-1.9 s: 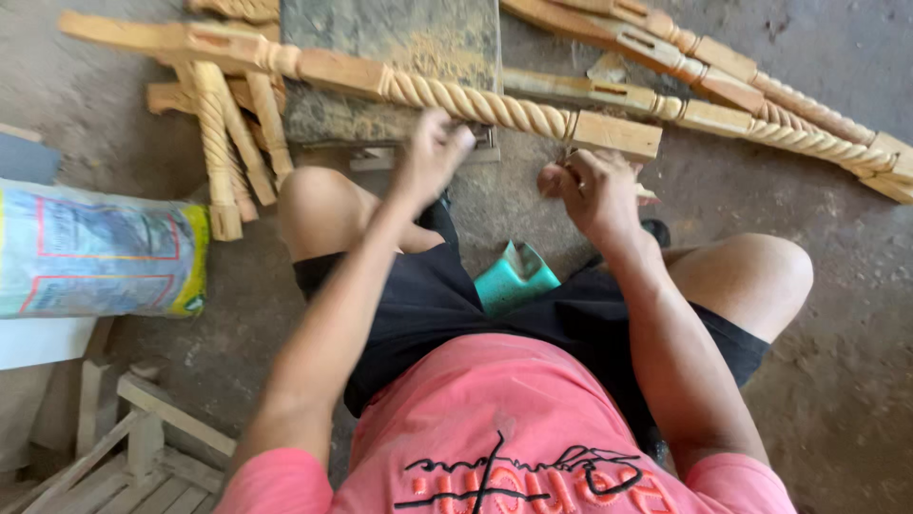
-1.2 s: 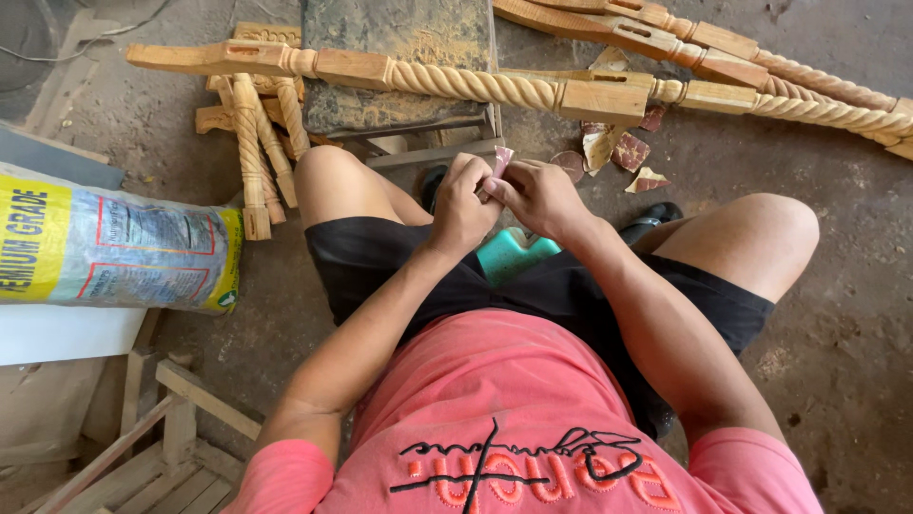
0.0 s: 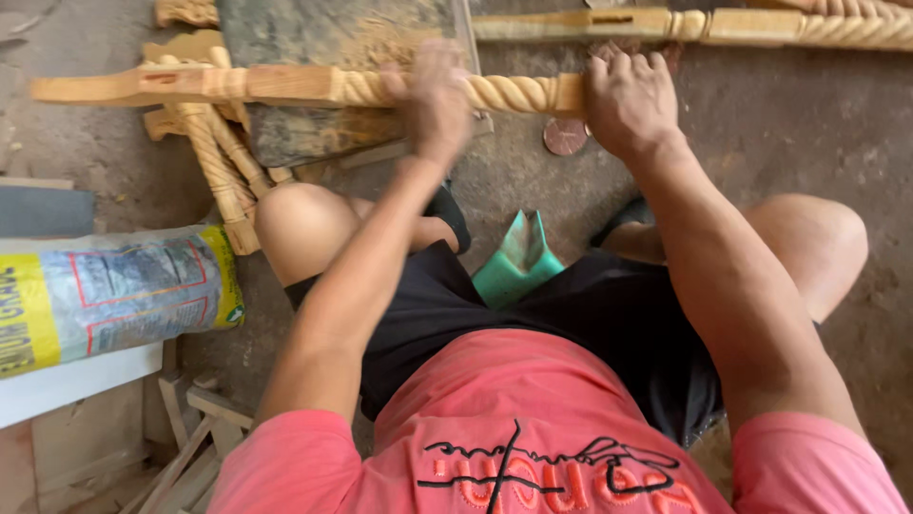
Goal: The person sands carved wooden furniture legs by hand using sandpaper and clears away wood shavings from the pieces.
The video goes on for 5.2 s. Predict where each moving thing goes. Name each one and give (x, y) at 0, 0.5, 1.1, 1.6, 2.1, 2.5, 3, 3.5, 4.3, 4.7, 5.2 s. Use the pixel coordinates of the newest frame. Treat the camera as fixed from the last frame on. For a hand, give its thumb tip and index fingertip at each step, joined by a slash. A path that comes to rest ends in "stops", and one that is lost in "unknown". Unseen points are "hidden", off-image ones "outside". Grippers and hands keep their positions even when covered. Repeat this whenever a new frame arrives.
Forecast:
long spiral-carved wooden leg: (337, 86) (338, 81) (340, 82) (330, 62) (328, 46) (327, 56) (327, 61) (328, 68) (330, 51) (321, 55) (322, 58)
small folded piece of sandpaper: (472, 136) (477, 115) (483, 91) hidden hidden hidden hidden (503, 90) hidden hidden hidden
left hand: (454, 76)/(452, 64) (473, 84)/(477, 55) (502, 108)/(498, 78) (509, 128)/(507, 118) (483, 104)/(480, 74) (482, 94)/(474, 65) (502, 79)/(494, 53) (505, 100)/(503, 84) (518, 118)/(525, 95) (525, 118)/(528, 93) (505, 88)/(507, 72)
right hand: (597, 98)/(605, 75) (598, 100)/(597, 81) (592, 114)/(594, 85) (568, 127)/(578, 100) (562, 131)/(570, 105) (557, 142)/(564, 123) (554, 152)/(562, 128) (551, 152)/(559, 137) (557, 139)/(566, 122) (545, 140)/(560, 119) (555, 140)/(564, 124)

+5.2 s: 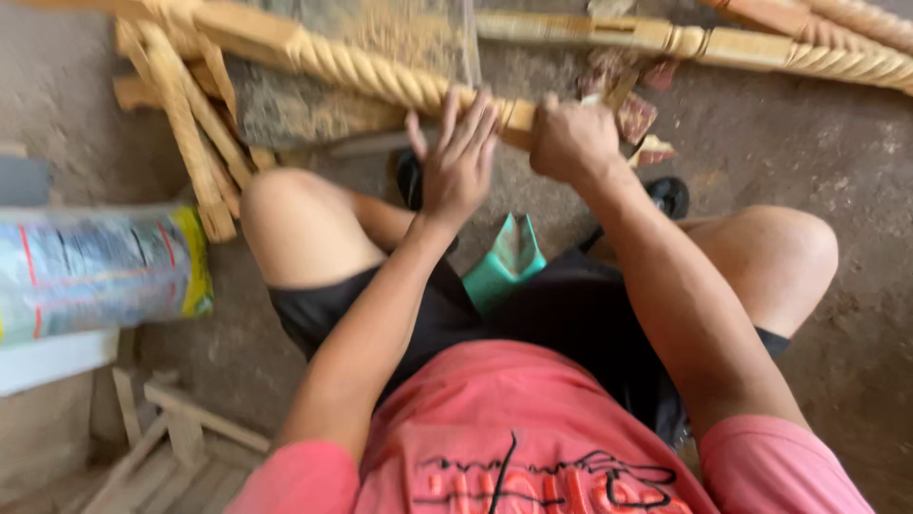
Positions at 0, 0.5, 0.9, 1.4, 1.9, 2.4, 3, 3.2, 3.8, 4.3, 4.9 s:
long spiral-carved wooden leg: (297, 47) (297, 56) (295, 52) (313, 60) (319, 58) (319, 63) (316, 69) (312, 64) (312, 63) (311, 55) (312, 65)
small folded piece of sandpaper: hidden hidden hidden hidden hidden (507, 102) (520, 95) (525, 92) (528, 91) (529, 96) (535, 83)
left hand: (496, 86)/(498, 67) (501, 124)/(491, 104) (490, 141)/(482, 143) (506, 138)/(493, 169) (501, 48)/(483, 83) (531, 108)/(515, 110) (496, 154)/(503, 140) (526, 106)/(528, 93) (524, 108)/(526, 94) (524, 112)/(532, 94) (535, 94)/(532, 85)
right hand: (547, 139)/(557, 121) (551, 138)/(556, 112) (554, 134)/(560, 106) (560, 138)/(566, 115) stops

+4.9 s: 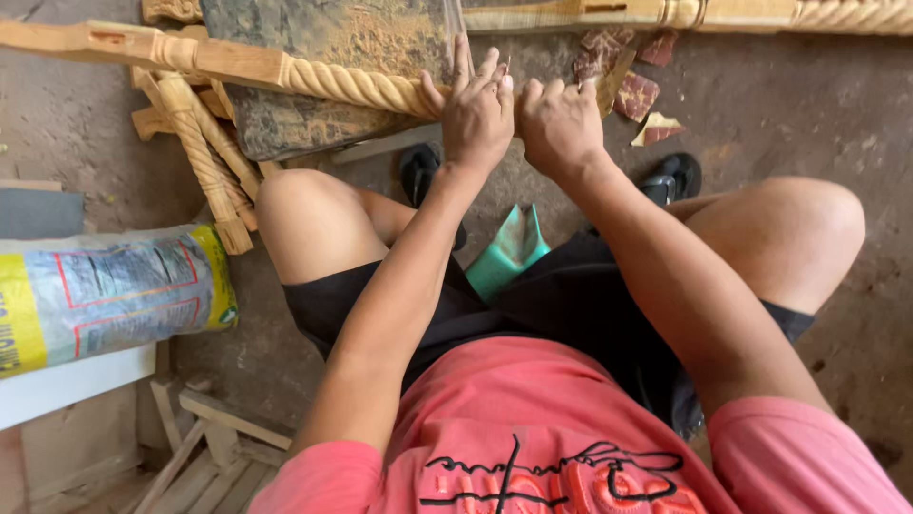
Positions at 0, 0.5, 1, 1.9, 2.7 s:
long spiral-carved wooden leg: (285, 70) (293, 75) (290, 67) (306, 87) (257, 137)
small folded piece of sandpaper: (504, 69) hidden hidden (454, 178) (477, 201)
left hand: (503, 80)/(502, 71) (489, 131)/(497, 107) (474, 80)/(480, 72) (447, 179)/(450, 176) (471, 232)/(465, 213)
right hand: (534, 121)/(541, 101) (537, 122)/(548, 106) (542, 115)/(546, 96) (550, 147)/(569, 79) (479, 214)/(483, 209)

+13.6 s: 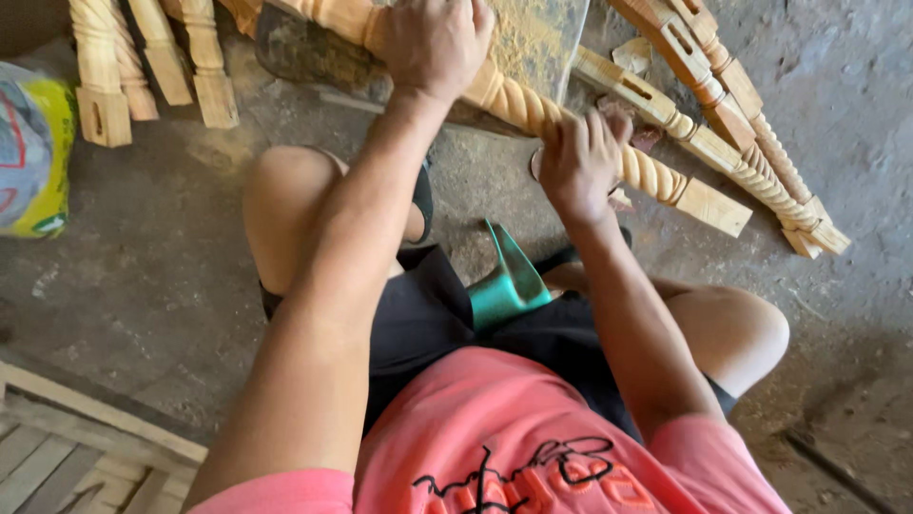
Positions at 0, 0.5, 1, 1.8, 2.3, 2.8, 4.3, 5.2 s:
long spiral-carved wooden leg: (464, 77) (471, 79) (478, 81) (487, 86) (470, 70) (488, 81) (579, 193) (505, 82)
small folded piece of sandpaper: hidden hidden hidden hidden hidden (596, 168) (591, 295) (675, 223)
right hand: (551, 122)/(560, 126) (560, 71)/(559, 86) (544, 65)/(547, 80) (540, 61)/(541, 67) (523, 85)/(532, 95) (561, 179)/(562, 175) (568, 327)/(601, 281) (669, 231)/(669, 204)

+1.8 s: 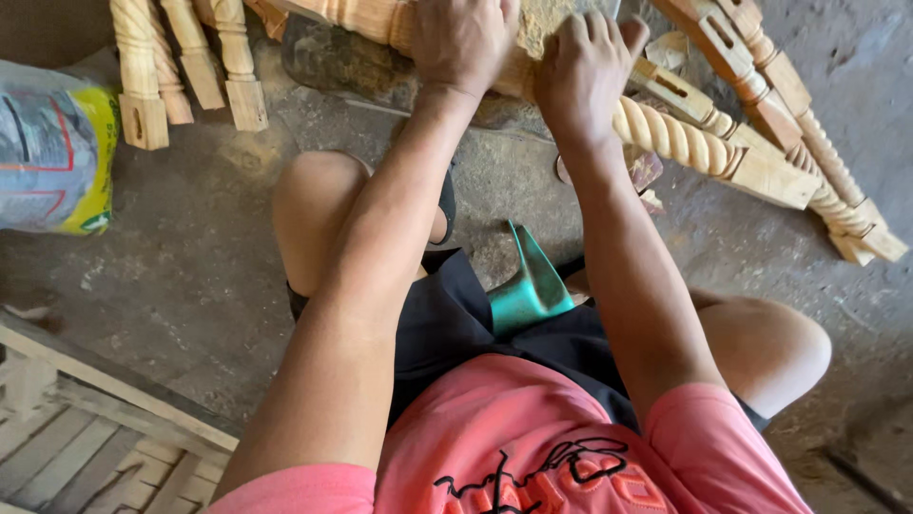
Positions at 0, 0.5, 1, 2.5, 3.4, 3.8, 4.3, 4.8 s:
long spiral-carved wooden leg: (506, 69) (489, 51) (507, 63) (601, 181) (525, 65) (522, 81) (498, 79) (487, 80)
small folded piece of sandpaper: hidden hidden (620, 154) (610, 287) (702, 213) (747, 187) hidden hidden
left hand: outside/(483, 0) outside outside (596, 271)/(593, 272) (473, 83)/(475, 13) (475, 99)/(493, 11) (480, 99)/(461, 32) (457, 85)/(463, 36)
right hand: (562, 41)/(563, 48) (544, 67)/(553, 78) (582, 166)/(584, 162) (586, 320)/(622, 273) (696, 221)/(697, 193) (740, 193)/(744, 166) (645, 124)/(641, 106) (508, 72)/(505, 74)

